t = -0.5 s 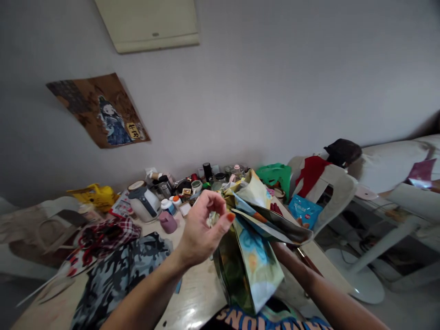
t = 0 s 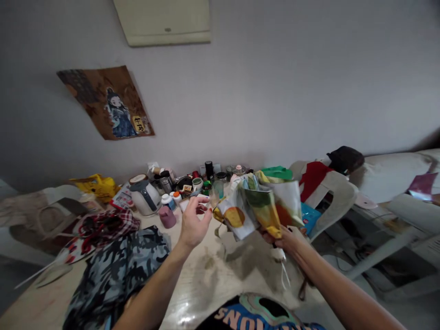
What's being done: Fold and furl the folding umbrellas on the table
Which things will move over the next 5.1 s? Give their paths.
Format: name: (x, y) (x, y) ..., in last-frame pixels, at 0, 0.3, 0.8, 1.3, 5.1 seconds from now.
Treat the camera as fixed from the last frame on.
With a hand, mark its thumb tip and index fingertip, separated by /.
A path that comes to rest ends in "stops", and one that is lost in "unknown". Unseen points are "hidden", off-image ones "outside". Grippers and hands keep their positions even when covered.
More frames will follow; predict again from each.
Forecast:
yellow and green floral folding umbrella: hidden (257, 204) (255, 211) (255, 218) (215, 218)
left hand: (209, 207)/(208, 201) (221, 216)/(211, 203) (217, 227)/(213, 211) (216, 225)/(214, 214) (226, 241)/(222, 251)

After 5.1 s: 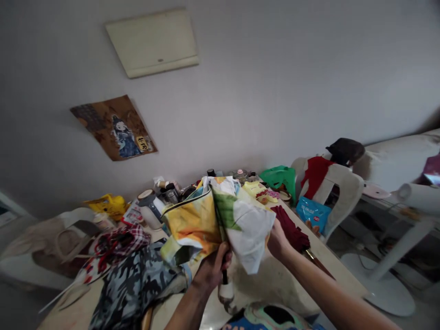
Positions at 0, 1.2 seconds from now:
right hand: (255, 215)/(252, 211) (256, 213)/(259, 202)

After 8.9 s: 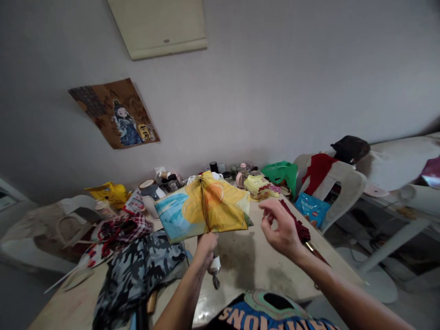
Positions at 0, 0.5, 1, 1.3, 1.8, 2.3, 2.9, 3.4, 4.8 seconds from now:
yellow and green floral folding umbrella: hidden (202, 211) (211, 212) (213, 211) (216, 207) (218, 204) (217, 202) (217, 205) (211, 210)
right hand: (263, 216)/(258, 206) (268, 195)/(266, 191) (251, 219)/(252, 224) (256, 215)/(259, 220) (271, 203)/(270, 203) (253, 215)/(249, 218) (250, 216)/(251, 218) (254, 211)/(254, 210) (252, 209)/(248, 202)

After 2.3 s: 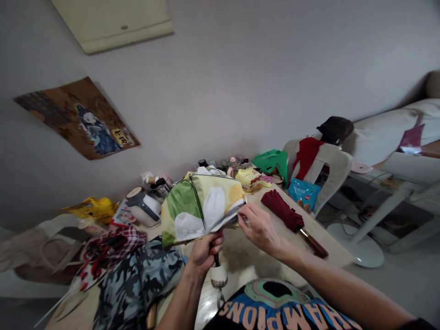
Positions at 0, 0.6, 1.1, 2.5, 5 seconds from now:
yellow and green floral folding umbrella: (203, 209) (202, 207) (202, 211) (197, 216) (237, 214)
left hand: (222, 233)/(217, 229) (224, 231)/(215, 233) (225, 235)/(215, 238) (227, 228)/(219, 233) (249, 250)/(256, 246)
right hand: (241, 217)/(238, 220) (238, 217)/(240, 220) (241, 213)/(242, 211) (241, 209)/(237, 202) unknown

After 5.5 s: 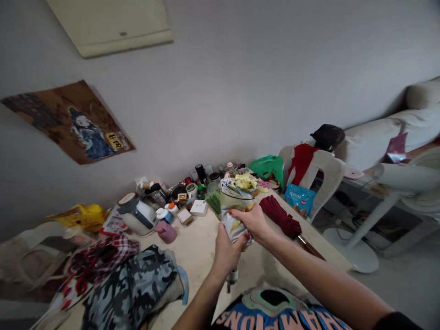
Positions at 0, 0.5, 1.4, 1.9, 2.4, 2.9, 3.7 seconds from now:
yellow and green floral folding umbrella: (236, 213) (235, 220) (227, 213) (230, 218) (233, 213) (224, 226) (231, 226)
left hand: (243, 232)/(231, 219) (244, 239)/(240, 224) unknown
right hand: (229, 210)/(232, 203) (235, 206)/(235, 198) (246, 219)/(247, 212) (257, 215)/(260, 208) (238, 277)/(240, 272) (242, 274)/(243, 274) (236, 280)/(241, 283)

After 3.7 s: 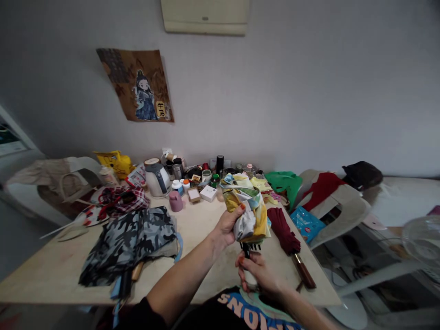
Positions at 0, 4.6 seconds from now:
yellow and green floral folding umbrella: (246, 213) (238, 229)
right hand: (238, 256)/(238, 262) (269, 217)/(269, 219)

